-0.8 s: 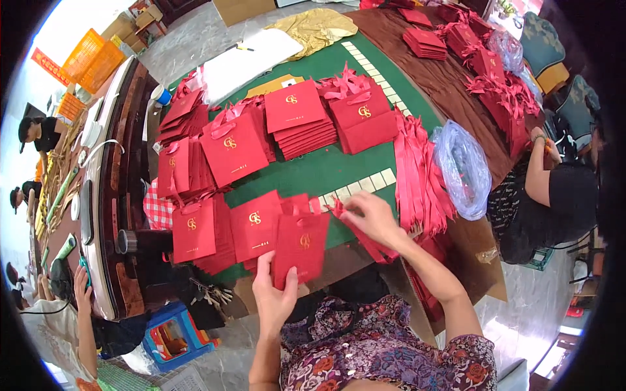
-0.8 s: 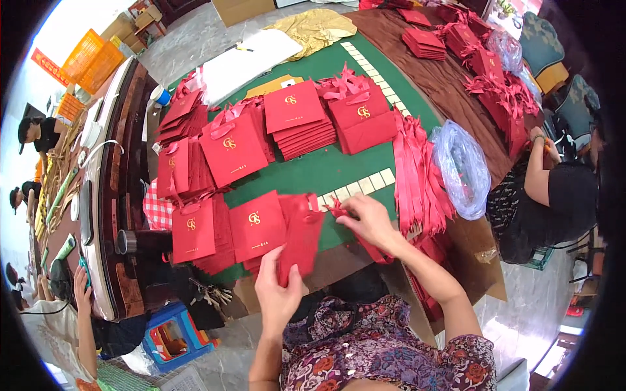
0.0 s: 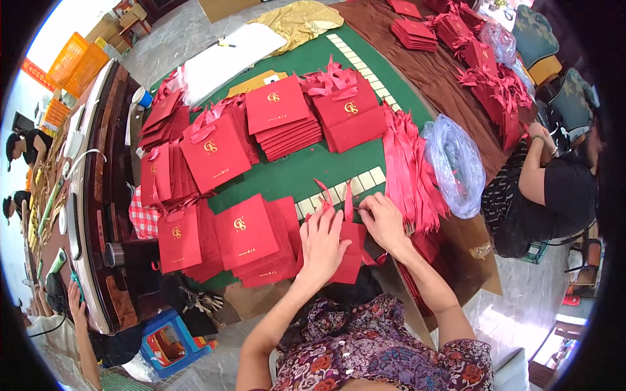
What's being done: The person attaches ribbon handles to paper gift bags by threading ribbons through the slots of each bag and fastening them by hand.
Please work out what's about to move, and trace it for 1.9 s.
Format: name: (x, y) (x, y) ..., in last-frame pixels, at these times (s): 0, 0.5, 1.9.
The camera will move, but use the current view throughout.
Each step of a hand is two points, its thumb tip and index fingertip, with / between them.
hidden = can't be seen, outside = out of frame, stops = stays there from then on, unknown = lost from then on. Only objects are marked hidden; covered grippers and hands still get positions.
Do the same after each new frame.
red paper gift bag with gold logo: (340, 254) (336, 261) (333, 266)
red satin ribbon: (349, 209) (337, 229) (336, 228)
left hand: (347, 242)/(340, 213) (339, 242)/(334, 228) (338, 244)/(330, 234)
right hand: (363, 213)/(367, 207) (351, 238)/(352, 233) (343, 228)/(346, 224)

